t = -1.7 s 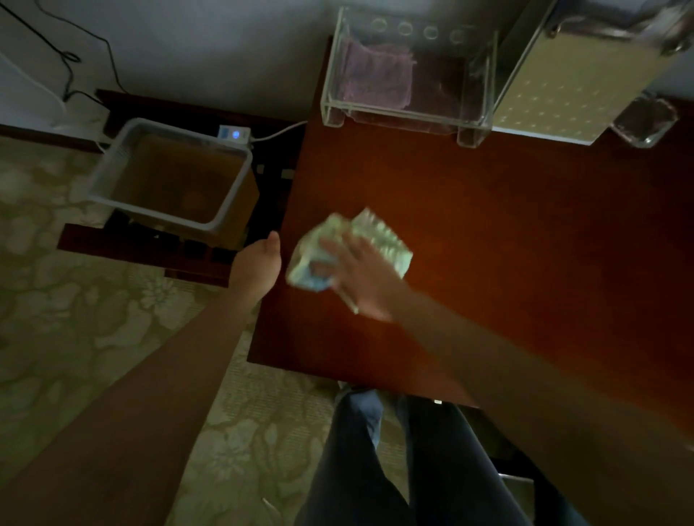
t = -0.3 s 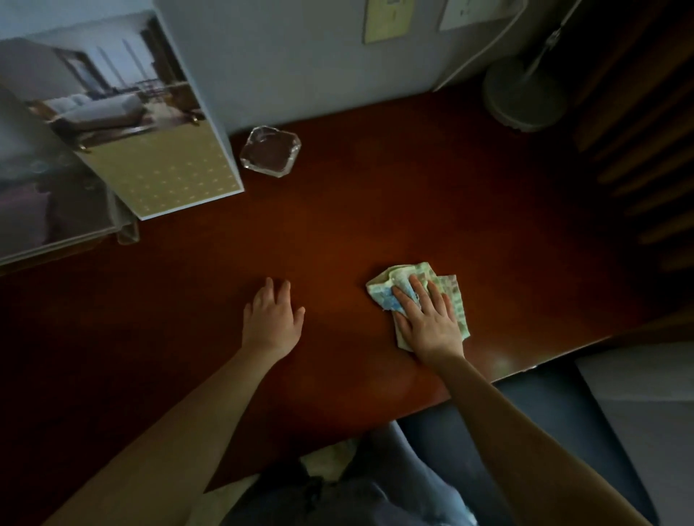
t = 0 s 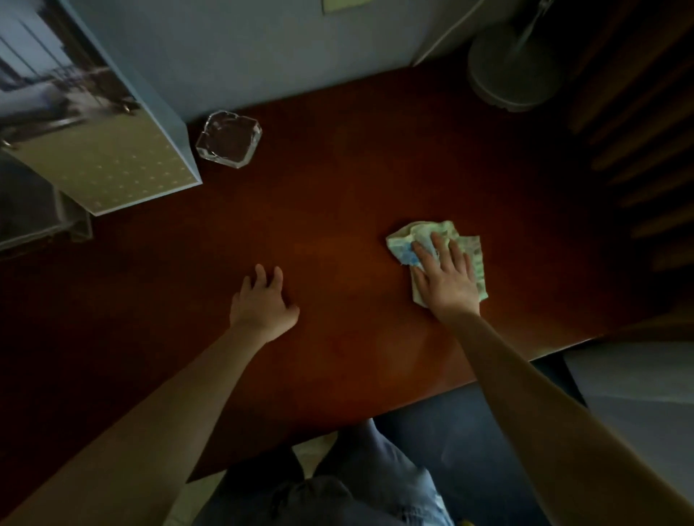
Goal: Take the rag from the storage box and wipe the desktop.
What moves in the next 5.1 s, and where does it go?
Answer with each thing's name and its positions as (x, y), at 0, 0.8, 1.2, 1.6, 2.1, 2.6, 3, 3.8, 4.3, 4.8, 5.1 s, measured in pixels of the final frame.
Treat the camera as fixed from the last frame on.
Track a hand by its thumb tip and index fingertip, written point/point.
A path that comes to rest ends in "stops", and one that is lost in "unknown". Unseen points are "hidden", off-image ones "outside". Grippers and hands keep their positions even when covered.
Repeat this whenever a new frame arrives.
green and blue patterned rag: (439, 256) (304, 372) (354, 372) (490, 325) (542, 277) (604, 256) (584, 267) (636, 268) (474, 279) (499, 256) (578, 220)
left hand: (297, 302)/(277, 262) (251, 331)/(244, 302) (249, 338)/(246, 302) (273, 323)/(247, 309) (362, 285)/(326, 258) (426, 301)/(364, 252) (426, 302)/(363, 251) (430, 301)/(367, 248) (430, 300)/(366, 247) (386, 263)/(355, 230) (346, 261)/(314, 241)
right hand: (413, 267)/(418, 242) (268, 416)/(277, 388) (328, 394)/(335, 367) (462, 327)/(475, 301) (513, 274)/(522, 253) (579, 251)/(586, 232) (552, 264)/(564, 245) (612, 261)/(623, 247) (454, 309)/(448, 264) (482, 262)/(481, 253) (552, 224)/(566, 208)

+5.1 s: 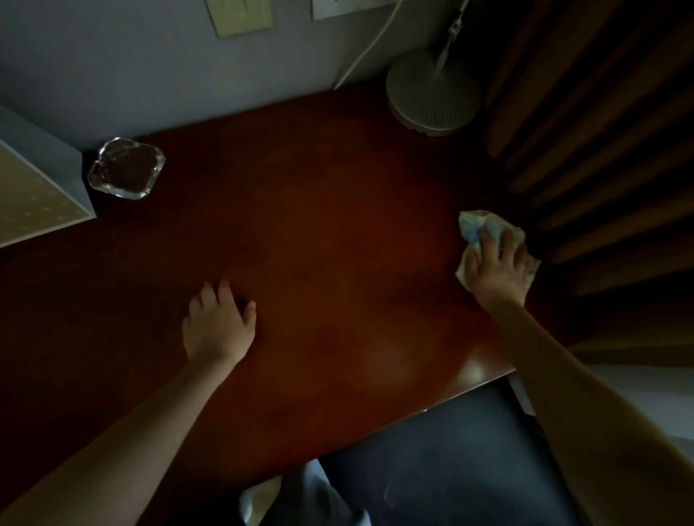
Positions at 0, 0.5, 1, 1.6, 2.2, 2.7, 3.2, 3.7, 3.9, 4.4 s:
green and blue patterned rag: (496, 247) (443, 265) (276, 327) (394, 253) (472, 224) (482, 200) (266, 287) (400, 222) (456, 196) (478, 171)
left hand: (252, 300)/(219, 278) (251, 318)/(222, 276) (220, 327)/(209, 266) (256, 341)/(220, 276) (257, 342)/(223, 277) (259, 340)/(225, 274) (261, 338)/(221, 278) (267, 311)/(209, 250) (267, 287)/(205, 231) (266, 289)/(194, 225)
right hand: (470, 252)/(486, 234) (409, 269)/(422, 244) (245, 357)/(236, 323) (373, 262)/(376, 234) (447, 228)/(457, 205) (455, 204)/(470, 183) (239, 327)/(232, 280) (379, 234)/(382, 204) (434, 206)/(444, 180) (454, 180)/(469, 167)

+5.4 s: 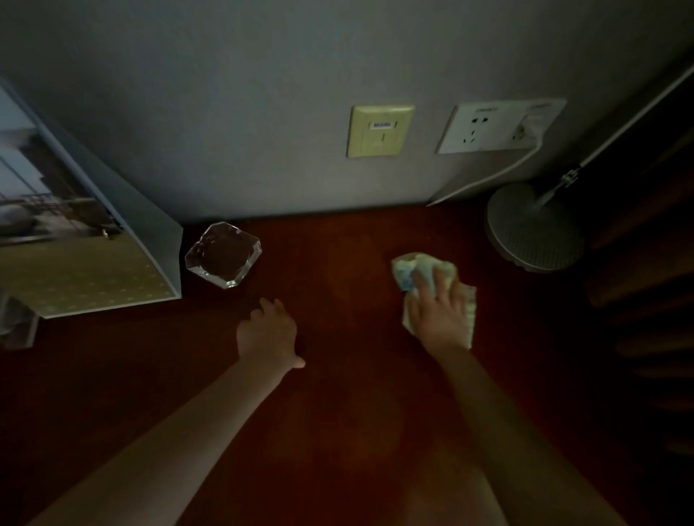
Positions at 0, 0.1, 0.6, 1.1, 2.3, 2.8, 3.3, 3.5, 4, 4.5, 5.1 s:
green and blue patterned rag: (434, 291) (461, 283) (321, 278) (406, 245) (404, 230) (472, 250) (558, 326) (565, 331) (581, 309) (491, 365) (598, 407)
left hand: (304, 361)/(278, 292) (301, 359)/(278, 289) (303, 357)/(277, 287) (300, 359)/(275, 279) (295, 361)/(282, 294) (299, 361)/(281, 298) (319, 347)/(288, 291) (351, 376)/(316, 298) (350, 375)/(316, 297) (348, 375)/(317, 297) (334, 397)/(311, 355)
right hand: (410, 294)/(419, 272) (435, 286)/(446, 262) (296, 290)/(292, 262) (384, 251)/(392, 238) (387, 236)/(390, 218) (456, 251)/(463, 235) (535, 323)/(543, 307) (540, 332)/(555, 311) (563, 305)/(578, 291) (467, 370)/(471, 345) (576, 414)/(579, 395)

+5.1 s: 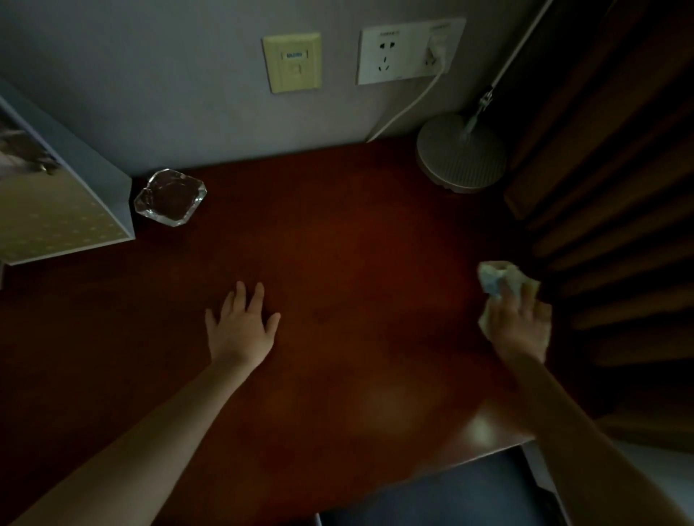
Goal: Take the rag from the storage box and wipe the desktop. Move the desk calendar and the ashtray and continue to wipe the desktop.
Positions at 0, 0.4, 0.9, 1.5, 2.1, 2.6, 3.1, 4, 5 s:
green and blue patterned rag: (514, 300) (522, 324) (452, 350) (384, 360) (84, 367) (47, 356) (199, 309) (259, 187) (330, 198)
left hand: (279, 310)/(257, 279) (284, 320)/(259, 277) (234, 341)/(224, 310) (136, 362)/(127, 334) outside outside (11, 352)/(9, 329) (165, 226)/(168, 228) (171, 215)/(173, 223)
right hand: (493, 306)/(502, 296) (498, 327)/(510, 303) (425, 351)/(433, 324) (353, 364)/(366, 333) (72, 387)/(67, 358) (34, 377)/(27, 344) (184, 323)/(191, 288) (240, 197)/(239, 178) (312, 206)/(319, 185)

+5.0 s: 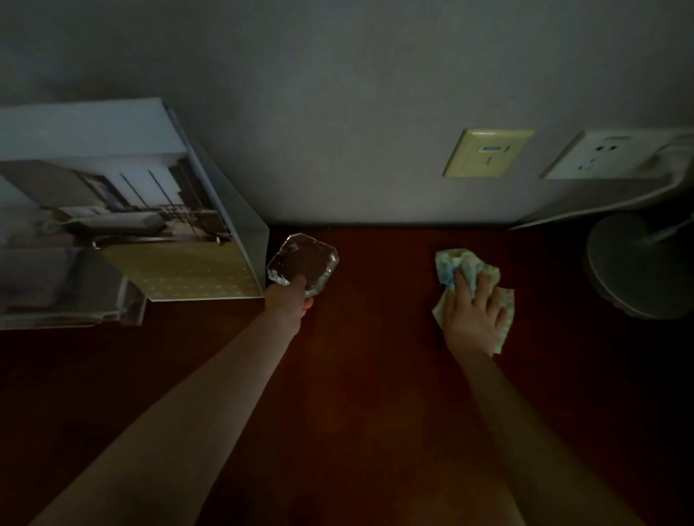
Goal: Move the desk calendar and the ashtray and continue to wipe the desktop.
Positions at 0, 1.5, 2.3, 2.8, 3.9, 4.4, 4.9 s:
green and blue patterned rag: (474, 293) (475, 323) stops
desk calendar with room photo: (146, 215) (146, 210) (205, 266) (215, 270) outside (32, 287) (45, 281)
clear glass ashtray: (303, 265) (190, 281) (245, 247) (257, 266) outside outside (66, 271)
left hand: (304, 280)/(300, 282) (87, 261)/(97, 251) (111, 278)/(134, 266) (107, 293)/(164, 308) outside outside outside
right hand: (449, 295)/(460, 271) (171, 256)/(219, 251) (251, 248)/(238, 248) (256, 264)/(254, 260) (22, 315)/(17, 320) (9, 318)/(24, 325) (68, 258)/(108, 253)

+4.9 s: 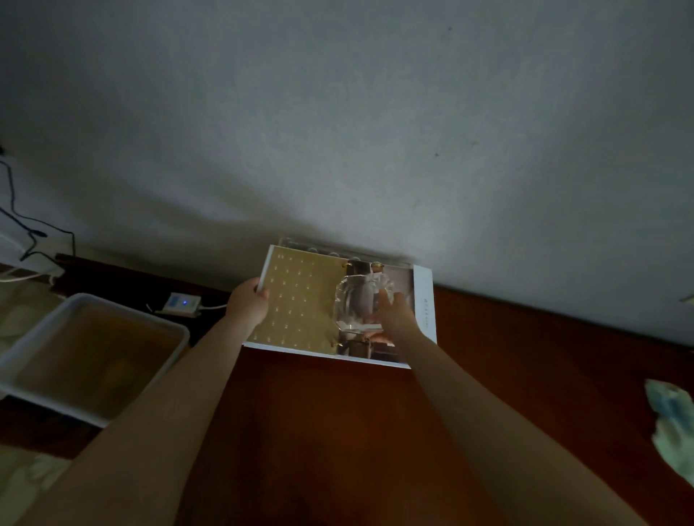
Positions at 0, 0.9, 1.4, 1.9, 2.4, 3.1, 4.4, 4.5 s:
green and blue patterned rag: (674, 427) (674, 427) (674, 427) (674, 427) (674, 427) (677, 427) (387, 449) (395, 433)
desk calendar with room photo: (338, 306) (342, 305) (341, 302) (421, 322) (534, 352) (585, 364) (559, 357) (559, 357)
clear glass ashtray: (363, 303) (348, 300) (344, 300) (427, 319) (545, 350) (568, 353) stops
left hand: (264, 288)/(271, 290) (273, 278)/(271, 286) (281, 285)/(273, 292) (367, 299)/(357, 304) (484, 332)/(466, 329) (492, 382)/(465, 373) (248, 390)/(217, 368) (249, 378)/(219, 357)
right hand: (377, 294)/(386, 294) (420, 308)/(420, 319) (405, 320)/(415, 314) (490, 339)/(492, 339) (605, 368)/(599, 370) (652, 441)/(670, 406) (356, 450)/(370, 422) (362, 427)/(376, 395)

